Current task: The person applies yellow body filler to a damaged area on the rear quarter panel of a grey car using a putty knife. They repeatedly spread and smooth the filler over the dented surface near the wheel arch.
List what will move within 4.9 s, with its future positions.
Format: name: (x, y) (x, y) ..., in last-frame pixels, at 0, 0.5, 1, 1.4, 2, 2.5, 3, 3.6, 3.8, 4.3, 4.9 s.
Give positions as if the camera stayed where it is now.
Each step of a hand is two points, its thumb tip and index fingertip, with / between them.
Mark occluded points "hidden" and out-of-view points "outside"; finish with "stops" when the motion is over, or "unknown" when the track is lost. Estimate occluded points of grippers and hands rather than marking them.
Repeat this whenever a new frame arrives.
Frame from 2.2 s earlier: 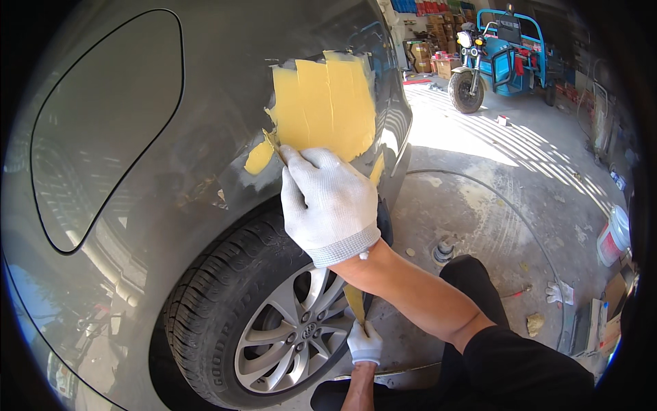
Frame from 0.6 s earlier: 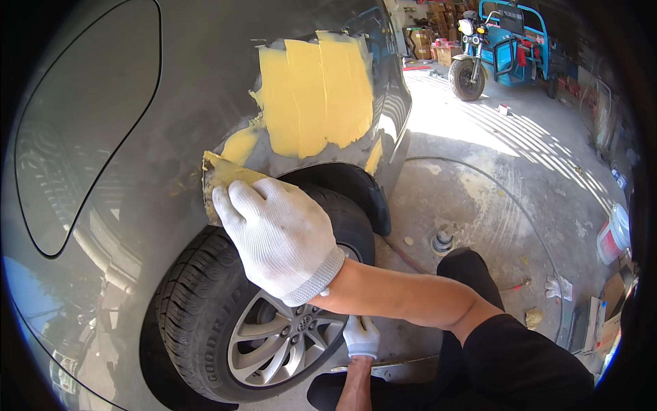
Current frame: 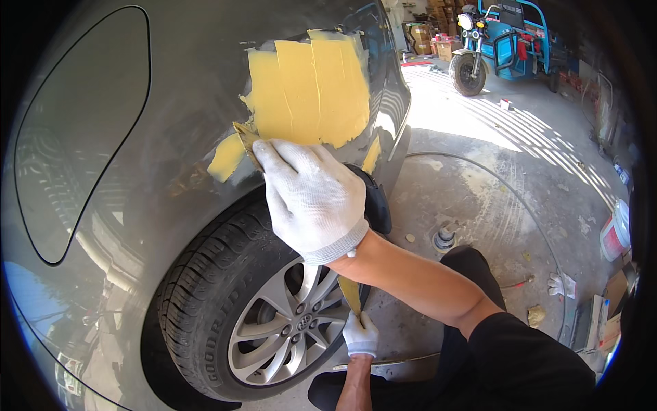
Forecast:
rectangular filler spreader: (248, 144) (233, 229) (373, 229) (382, 262) (412, 220) (419, 254) (403, 251) (418, 231) (411, 231) (403, 230) (404, 140)
triangular putty knife: (351, 295) (352, 276) (346, 288) (365, 285) (417, 278) (399, 276) (426, 278) (363, 265) (361, 267) (364, 267) (371, 264)
left hand: (362, 311)/(363, 316) (368, 313)/(365, 305) (353, 311)/(373, 311) (370, 304)/(389, 314) (403, 296)/(416, 316) (389, 297)/(401, 316) (412, 295)/(423, 314) (382, 285)/(387, 286) (384, 290)/(385, 286) (387, 291)/(388, 286) (390, 289)/(393, 295)
right hand: (274, 176)/(263, 146) (254, 274)/(231, 241) (388, 229)/(380, 223) (406, 260)/(391, 261) (406, 201)/(395, 207) (408, 246)/(405, 248) (394, 239)/(394, 248) (415, 223)/(414, 227) (413, 227)/(414, 229) (406, 228)/(412, 229) (414, 148)/(407, 136)

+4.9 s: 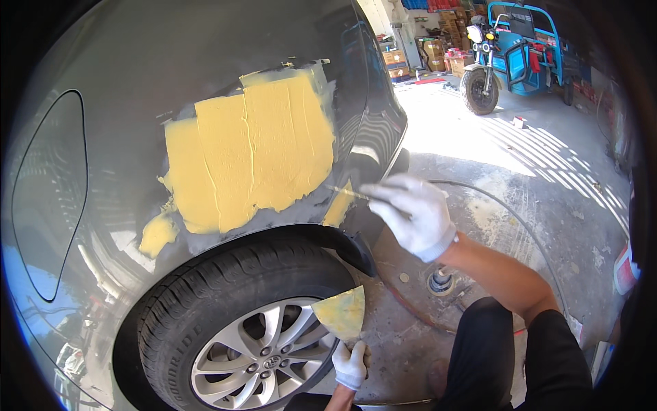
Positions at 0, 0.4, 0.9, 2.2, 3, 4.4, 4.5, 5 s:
rectangular filler spreader: (361, 197) (239, 88) (231, 100) (303, 140) (367, 264) (363, 286) (362, 276) (362, 294)
triangular putty knife: (343, 314) (349, 316) (350, 317) (354, 318) (354, 323) (319, 324) (328, 324) (317, 322)
left hand: (360, 341)/(363, 348) (364, 342)/(366, 347) (364, 344)/(366, 347) (366, 346)/(368, 351) (351, 347)/(370, 351) (322, 347)/(344, 362) (328, 346)/(348, 361) (320, 347)/(342, 359)
right hand: (373, 206)/(365, 192) (271, 94)/(249, 87) (263, 97)/(234, 96) (331, 149)/(302, 143) (375, 265)/(364, 256) (379, 287)/(365, 281) (375, 281)/(364, 273) (379, 291)/(370, 286)

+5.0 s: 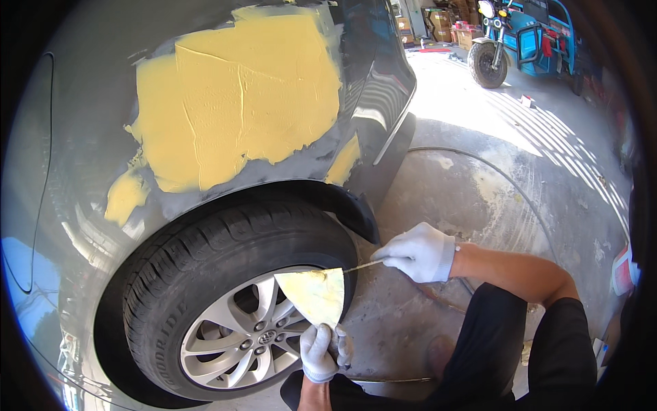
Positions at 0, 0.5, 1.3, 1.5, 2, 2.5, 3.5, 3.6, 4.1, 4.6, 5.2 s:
rectangular filler spreader: (366, 265) (372, 235) (313, 150) (338, 122) (358, 137) (371, 132) (382, 237) (377, 255) (357, 285) (364, 276) (362, 122)
triangular putty knife: (315, 296) (323, 292) (344, 292) (346, 292) (340, 292) (340, 292) (312, 295) (307, 299) (321, 301) (342, 298) (363, 293)
left hand: (319, 324)/(343, 337) (326, 318)/(348, 329) (346, 317)/(361, 324) (346, 317)/(361, 325) (344, 317)/(360, 325) (344, 317)/(358, 327) (339, 316)/(345, 312) (335, 316)/(340, 311) (355, 310)/(339, 294) (350, 318)/(335, 300) (368, 322)/(368, 329)
right hand: (386, 262)/(375, 255) (382, 232)/(382, 221) (332, 144)/(328, 112) (351, 121)/(349, 89) (370, 133)/(371, 114) (383, 130)/(386, 116) (384, 222)/(380, 225) (380, 238)/(373, 241) (363, 272)/(353, 275) (375, 259)/(365, 261) (380, 124)/(374, 115)

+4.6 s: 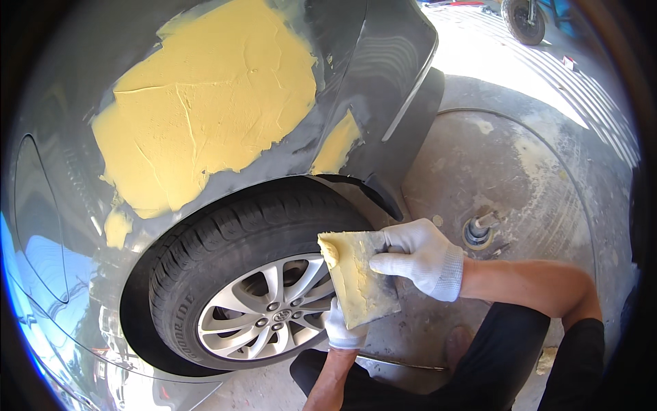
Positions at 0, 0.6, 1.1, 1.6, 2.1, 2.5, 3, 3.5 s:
rectangular filler spreader: (358, 275) (340, 103) (356, 131) (294, 151) (277, 149) (280, 141) (279, 140) (275, 153)
triangular putty knife: (356, 282) (381, 277) (385, 297) (382, 301) (386, 302) (383, 305) stops
left hand: (364, 302)/(348, 284) (382, 308)/(382, 314) (384, 321)/(385, 328) (381, 326)/(381, 325) (382, 327)/(384, 324) (380, 329)/(381, 327) (380, 330)/(380, 328) (380, 331)/(378, 332)
right hand: (371, 259)/(363, 257) (360, 104)/(357, 90) (376, 145)/(371, 131) (322, 169)/(305, 151) (300, 174)/(276, 154) (296, 169)/(273, 148) (293, 169)/(272, 147) (283, 186)/(263, 163)

